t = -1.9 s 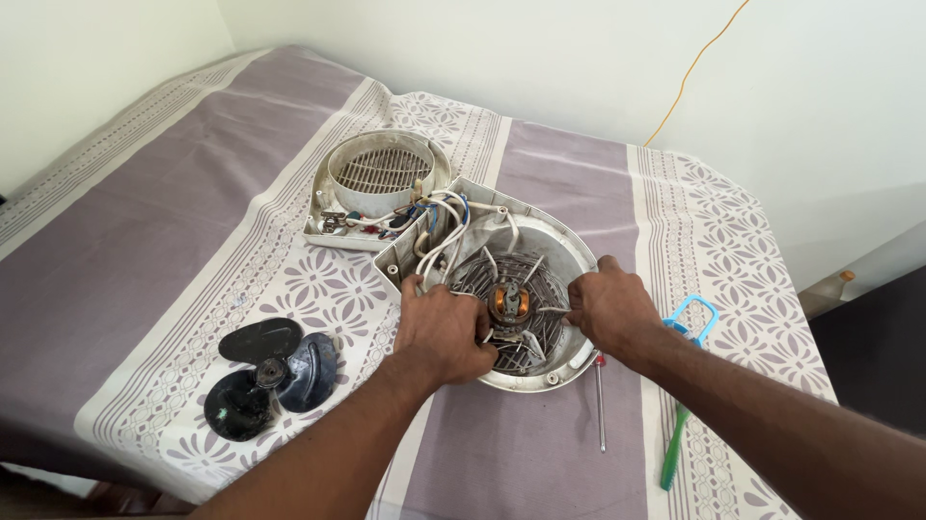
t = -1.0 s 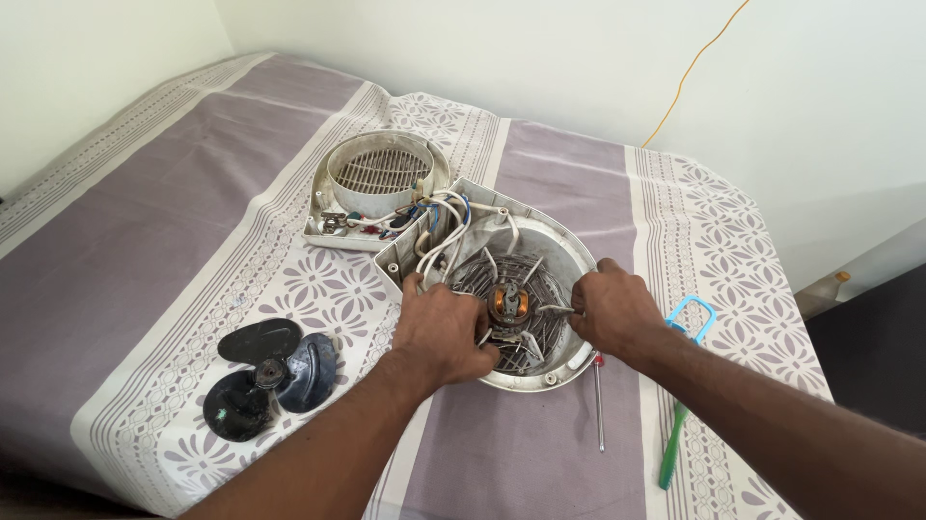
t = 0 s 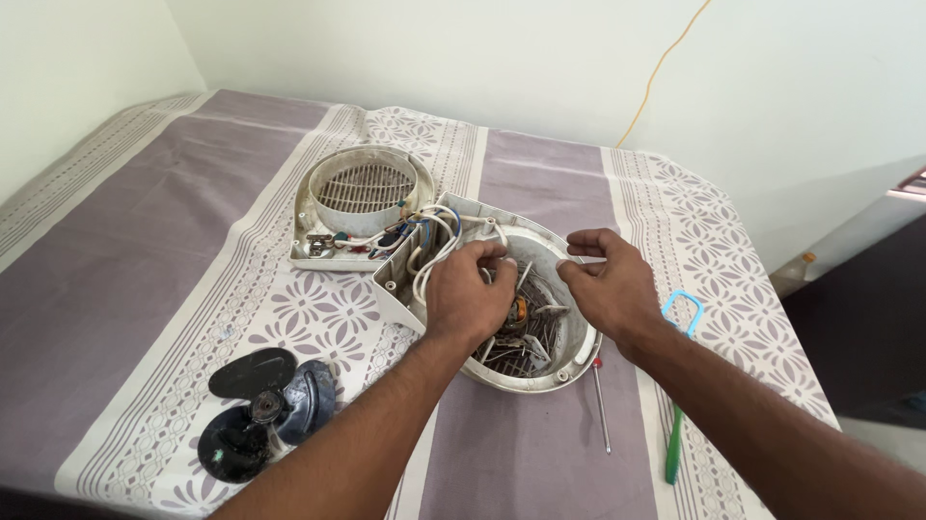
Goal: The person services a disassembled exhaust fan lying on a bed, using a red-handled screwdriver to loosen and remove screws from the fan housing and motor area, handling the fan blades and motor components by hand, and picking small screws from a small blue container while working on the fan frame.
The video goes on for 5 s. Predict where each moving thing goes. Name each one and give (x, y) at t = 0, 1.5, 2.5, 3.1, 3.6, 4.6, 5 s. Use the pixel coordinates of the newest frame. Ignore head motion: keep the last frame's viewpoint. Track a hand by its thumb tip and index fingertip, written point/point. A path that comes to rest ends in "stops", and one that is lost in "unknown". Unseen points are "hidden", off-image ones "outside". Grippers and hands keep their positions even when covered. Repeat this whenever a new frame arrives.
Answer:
small metal screw: hidden hidden (672, 395) (684, 372) (657, 319) (541, 277) (529, 283)
left hand: (511, 263)/(500, 253) (694, 333)/(684, 331) (674, 403)/(660, 379) (676, 373)/(674, 359) (645, 304)/(648, 320) (532, 275)/(542, 296) (519, 286)/(524, 298)
right hand: (563, 269)/(574, 244) (728, 345)/(725, 326) (678, 408)/(676, 397) (695, 383)/(693, 379) (672, 330)/(666, 324) (555, 283)/(547, 274) (539, 283)/(533, 279)

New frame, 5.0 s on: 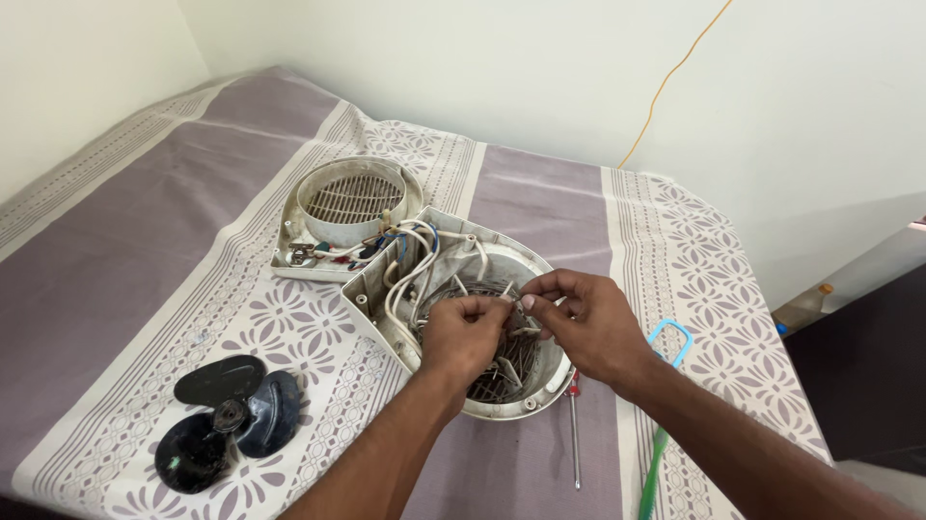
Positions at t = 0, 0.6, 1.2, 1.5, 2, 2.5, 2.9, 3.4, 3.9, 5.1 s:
small metal screw: (517, 302) (508, 351) hidden hidden hidden hidden hidden hidden hidden hidden
left hand: (507, 304)/(512, 316) (467, 341)/(464, 304) (493, 354)/(474, 321) (500, 358)/(482, 329) (504, 363)/(487, 336) (503, 362)/(491, 338) (503, 359)/(489, 335) (503, 359)/(489, 336) (502, 359)/(487, 338) (491, 339)/(487, 317)
right hand: (526, 302)/(521, 298) (514, 352)/(518, 347) (527, 365)/(530, 355) (528, 364)/(536, 356) (528, 369)/(535, 363) (531, 365)/(536, 365) (529, 365)/(535, 365) (537, 364)/(535, 357) (544, 372)/(532, 358) (543, 353)/(536, 324)

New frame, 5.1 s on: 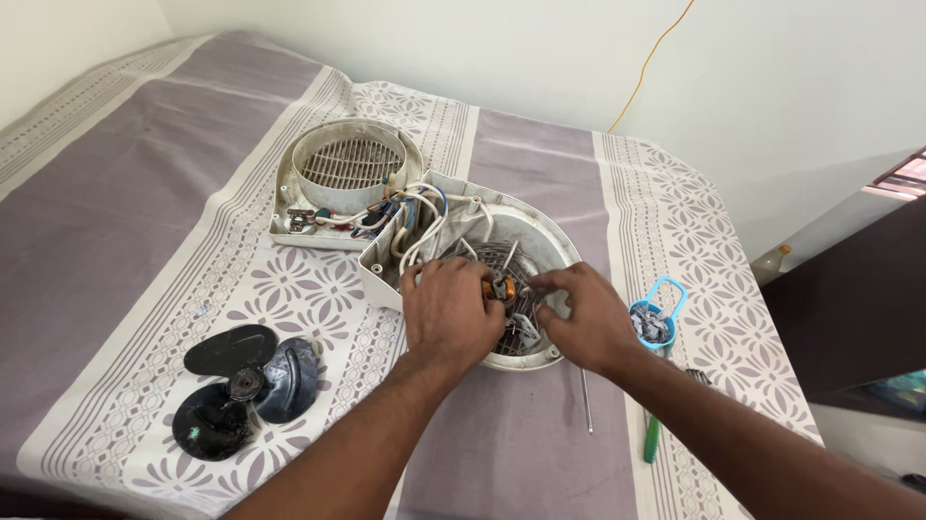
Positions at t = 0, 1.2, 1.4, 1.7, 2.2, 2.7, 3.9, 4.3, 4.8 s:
red-handled screwdriver: (586, 390) (586, 390) (586, 390) (586, 390) (601, 363) (661, 301) (636, 234) (608, 252) (582, 276)
left hand: (492, 303)/(486, 282) (569, 303)/(569, 315) (553, 327)/(554, 344) (527, 323)/(531, 342) (502, 318)/(524, 334) (566, 268)/(579, 284) (548, 242)/(527, 223) (464, 303)/(459, 268) (466, 343)/(459, 278)
right hand: (541, 315)/(533, 288) (599, 310)/(589, 299) (582, 311)/(572, 310) (569, 331)/(559, 337) (557, 352)/(547, 354) (595, 310)/(585, 297) (551, 197)/(565, 187) (550, 210)/(558, 199) (546, 241)/(549, 223)

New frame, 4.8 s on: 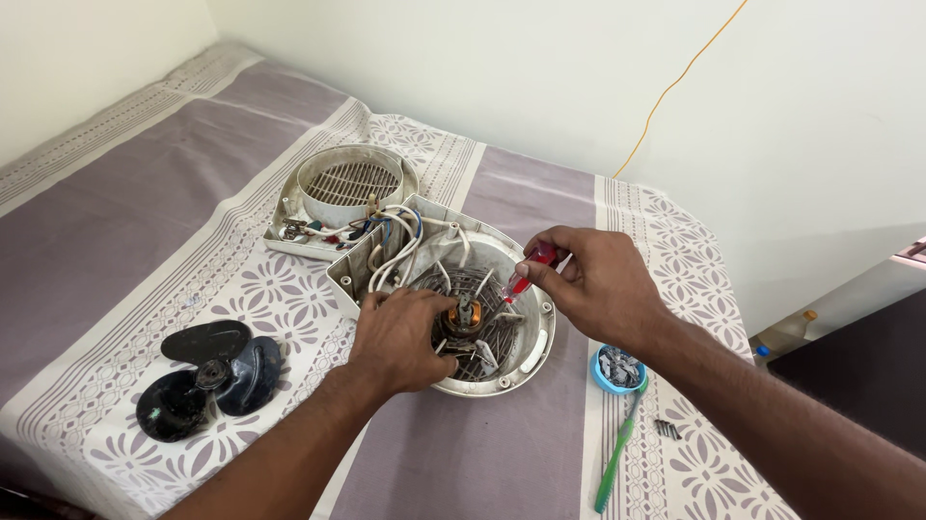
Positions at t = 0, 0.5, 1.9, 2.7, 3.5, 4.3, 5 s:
left hand: (444, 368)/(448, 303) (438, 367)/(450, 308) (503, 325)/(503, 290) (506, 323)/(492, 299) (493, 320)/(500, 288) (503, 320)/(495, 292) (484, 324)/(490, 291)
right hand: (527, 273)/(535, 257) (516, 280)/(528, 265) (521, 290)/(530, 275) (488, 266)/(557, 294) (502, 293)/(537, 273) (508, 239)/(528, 240) (500, 280)/(535, 281)

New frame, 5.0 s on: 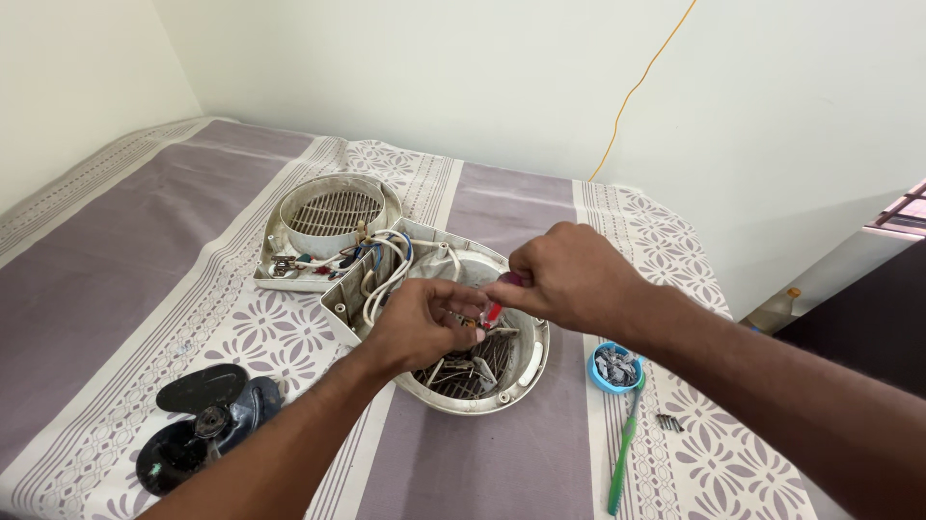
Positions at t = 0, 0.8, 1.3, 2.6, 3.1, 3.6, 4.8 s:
left hand: (480, 338)/(482, 304) (494, 333)/(485, 312) (494, 332)/(485, 309) (501, 336)/(492, 312) (463, 297)/(469, 279) (503, 335)/(496, 312) (436, 314)/(444, 296)
right hand: (491, 294)/(525, 290) (493, 262)/(521, 275) (498, 294)/(514, 286) (512, 301)/(502, 279) (487, 295)/(533, 300) (480, 268)/(541, 311) (491, 289)/(536, 315)

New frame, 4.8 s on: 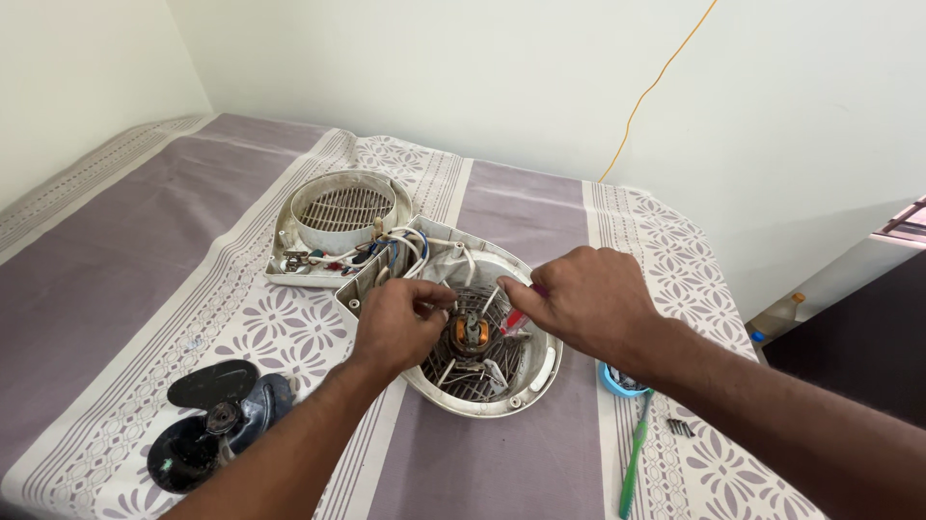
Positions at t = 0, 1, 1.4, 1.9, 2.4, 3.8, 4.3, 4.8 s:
left hand: (444, 313)/(453, 296) (512, 337)/(501, 314) (473, 385)/(476, 326) (520, 337)/(502, 308) (521, 338)/(506, 309) (520, 340)/(503, 313) (460, 337)/(478, 304) (453, 337)/(474, 308)
right hand: (502, 289)/(546, 316) (534, 310)/(516, 286) (506, 307)/(548, 297) (500, 277)/(554, 307) (539, 317)/(510, 276) (511, 292)/(543, 257) (516, 325)/(538, 301) (498, 299)/(552, 326)

